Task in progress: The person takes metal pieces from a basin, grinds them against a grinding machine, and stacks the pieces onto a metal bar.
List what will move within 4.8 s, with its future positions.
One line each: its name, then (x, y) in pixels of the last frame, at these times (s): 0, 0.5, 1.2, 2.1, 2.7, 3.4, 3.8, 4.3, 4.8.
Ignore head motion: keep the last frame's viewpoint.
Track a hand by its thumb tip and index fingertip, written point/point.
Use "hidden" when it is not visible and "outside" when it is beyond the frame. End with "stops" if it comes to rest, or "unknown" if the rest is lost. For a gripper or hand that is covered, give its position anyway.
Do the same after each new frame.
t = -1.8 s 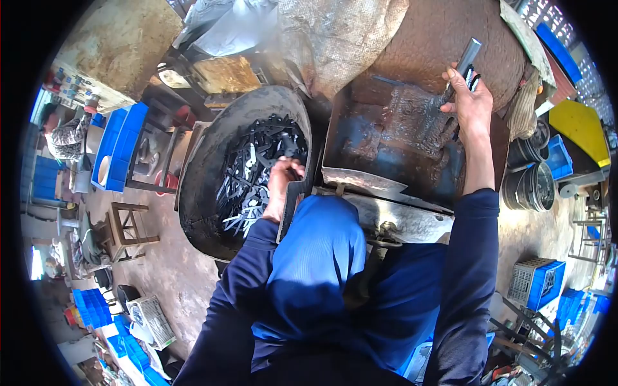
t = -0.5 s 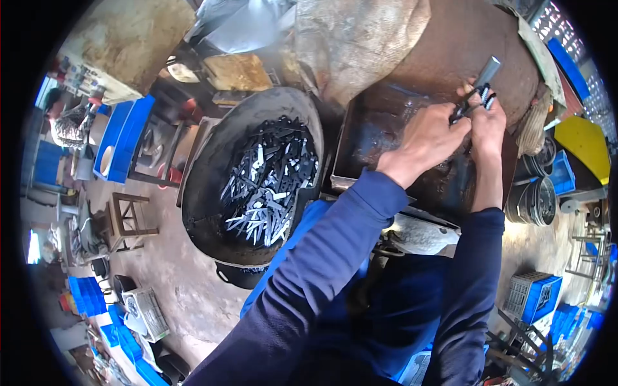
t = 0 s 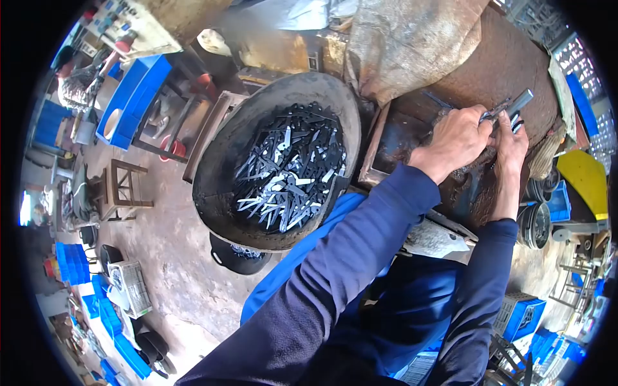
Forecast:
hinged metal press lever with bar handle: (512, 106) (498, 185) (442, 256) (443, 255) (443, 255) (443, 255) (444, 254) (476, 225) (514, 122)
stack of ground metal blades: (516, 123) (509, 194) (468, 238) (521, 194) (533, 218) (528, 230) (460, 252) (493, 194) (515, 137)
dark metal scissor blade: (491, 114) (482, 106) (451, 154) (489, 139) (462, 157) (461, 159) (445, 129) (455, 110) (471, 116)
ground metal scissor blade: hidden hidden hidden (500, 179) (518, 205) hidden hidden hidden hidden
left hand: (486, 124)/(481, 125) (477, 122)/(469, 123) (442, 160)/(436, 153) (489, 155)/(483, 161) (451, 162)/(447, 162) (452, 158)/(445, 152) (432, 136)/(426, 130) (452, 118)/(446, 111) (466, 124)/(457, 120)
right hand: (501, 109)/(499, 110) (489, 179)/(490, 169) (457, 245)/(454, 229) (512, 179)/(508, 178) (532, 204)/(522, 203) (527, 214)/(519, 212) (456, 256)/(458, 239) (469, 224)/(476, 207) (503, 124)/(503, 122)

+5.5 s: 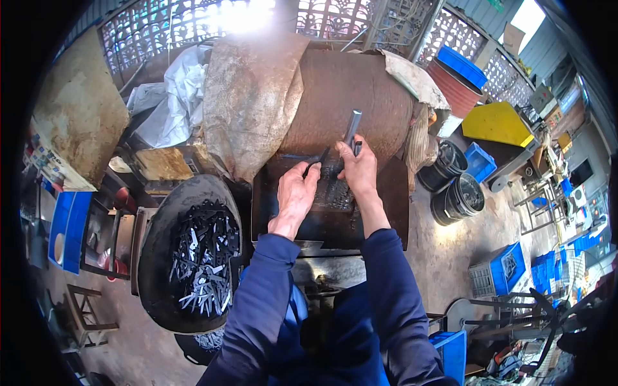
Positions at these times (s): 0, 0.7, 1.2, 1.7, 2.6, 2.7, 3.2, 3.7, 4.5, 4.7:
dark metal scissor blade: (317, 160) (320, 158) (319, 157) (317, 155) (314, 152) (314, 152) (317, 150) stops
left hand: (317, 164)/(313, 177) (318, 162)/(314, 174) (319, 160)/(316, 171) (314, 158)/(311, 162) (313, 160)/(310, 163) (313, 162)/(311, 162) (312, 158)/(312, 161) (311, 156)/(313, 159) (315, 159)/(315, 163) (314, 160)/(315, 166)

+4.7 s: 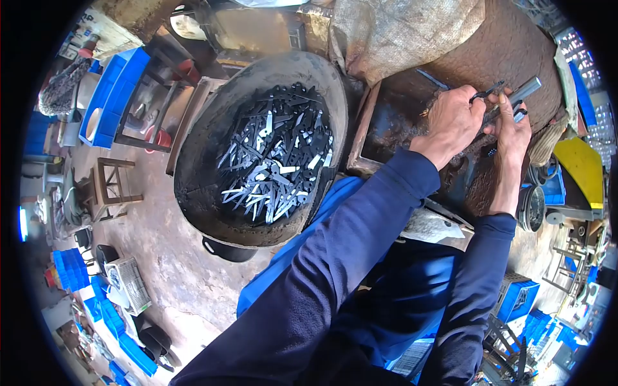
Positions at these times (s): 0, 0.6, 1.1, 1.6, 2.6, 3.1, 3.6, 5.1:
hinged metal press lever with bar handle: (517, 96) (518, 96) (521, 143) (448, 254) (442, 252) (442, 252) (442, 252) (508, 190)
stack of ground metal blades: (519, 115) (519, 114) (521, 158) (522, 168) (522, 189) (526, 200) (537, 220) (512, 206)
dark metal scissor blade: (487, 92) (493, 103) (484, 99) (479, 121) (504, 145) (457, 123) (447, 151) hidden
dark metal scissor blade: hidden hidden hidden hidden (502, 161) (513, 186) (520, 204) hidden
left hand: (477, 102)/(471, 107) (488, 113)/(483, 112) (479, 112)/(473, 105) (473, 131)/(464, 126) (500, 160)/(494, 167) (445, 127)/(447, 124) (432, 145)/(442, 145) (476, 122)/(471, 118)
right hand: (502, 95)/(502, 90) (503, 96)/(502, 93) (502, 140)/(501, 132) (442, 243)/(444, 227) (516, 173)/(512, 161) (523, 184)/(515, 178) (539, 204)/(526, 198) (497, 185)/(499, 171)

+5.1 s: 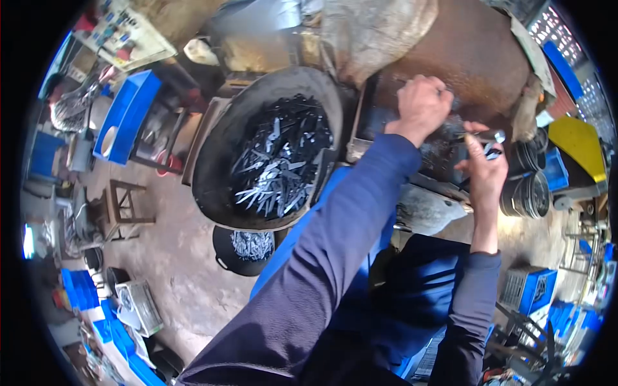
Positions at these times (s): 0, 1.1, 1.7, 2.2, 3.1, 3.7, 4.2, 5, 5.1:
hinged metal press lever with bar handle: (483, 137) (481, 68) stops
stack of ground metal blades: (491, 152) (490, 80) stops
small bunch of dark metal blades: hidden hidden hidden (260, 162) (267, 171) (224, 145) (243, 162) (231, 145) (240, 137)
left hand: (445, 94)/(441, 93) (453, 92)/(450, 94) (253, 165)/(262, 145) (253, 169)/(257, 156) (262, 178)/(264, 175) (228, 157)/(234, 164) (240, 167)/(237, 164) (227, 160)/(225, 162) (242, 151)/(249, 154)
right hand: (471, 135)/(472, 126) (471, 68)/(471, 68) (469, 67)/(472, 67) (470, 68)/(471, 67) (470, 67)/(472, 67) (468, 67)/(471, 67) (475, 68)/(480, 68) (468, 67)/(468, 69) (468, 66)/(469, 68)

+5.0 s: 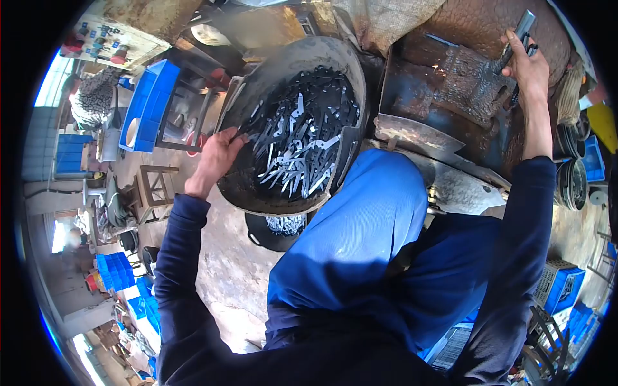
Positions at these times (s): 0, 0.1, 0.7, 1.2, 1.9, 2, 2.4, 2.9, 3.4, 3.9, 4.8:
hinged metal press lever with bar handle: (517, 37) (518, 35) (524, 27) hidden hidden hidden (518, 37) (518, 36) (519, 35) (519, 34) (499, 191)
small bunch of dark metal blades: (246, 126) (253, 117) (283, 110) (431, 50) (487, 52) (493, 53) (516, 57) (515, 60) (516, 60) (515, 58) (494, 54)
left hand: (243, 143)/(241, 144) (256, 132)/(265, 135) (277, 126)/(293, 124) (423, 63)/(430, 81) (521, 70)/(517, 93) (517, 73)/(515, 91) (507, 73)/(505, 77) (506, 74)/(502, 76) (509, 76)/(505, 80) (510, 71)/(504, 77) (498, 68)/(489, 73)
right hand: (507, 32)/(507, 36) (507, 31)/(508, 33) (509, 32)/(509, 34) (509, 32)/(510, 36) (506, 36)/(507, 37) (508, 34)/(507, 33) (508, 32)/(506, 36) (507, 32)/(509, 34) (507, 31)/(508, 33) (506, 31)/(508, 32) (485, 188)/(493, 166)

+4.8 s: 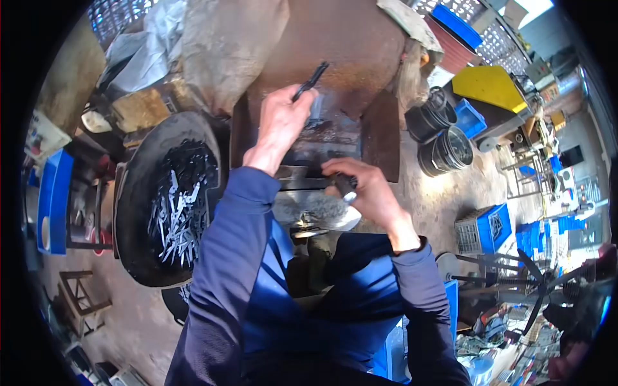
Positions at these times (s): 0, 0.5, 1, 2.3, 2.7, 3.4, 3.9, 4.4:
hinged metal press lever with bar handle: (342, 188) (333, 214) stops
stack of ground metal blades: hidden (344, 202) (368, 142) (393, 125) (400, 126) (404, 129) stops
dark metal scissor blade: hidden (321, 134) (321, 134) (367, 124) (373, 123) (378, 125) (384, 130) (385, 130)
small bunch of dark metal blades: (309, 84) (301, 123) (305, 112) (307, 118) (307, 126) (308, 125) (298, 114) (304, 118)
left hand: (313, 95)/(309, 101) (294, 132)/(290, 124) (296, 119)/(292, 113) (294, 125)/(294, 126) (294, 132)/(297, 130) (296, 128)/(294, 124) (285, 119)/(282, 118) (295, 126)/(290, 120)
right hand: (329, 191)/(328, 172) (343, 206)/(327, 194) (346, 134)/(341, 135) (379, 115)/(372, 119) (388, 114)/(379, 119) (392, 117)/(384, 120) stops

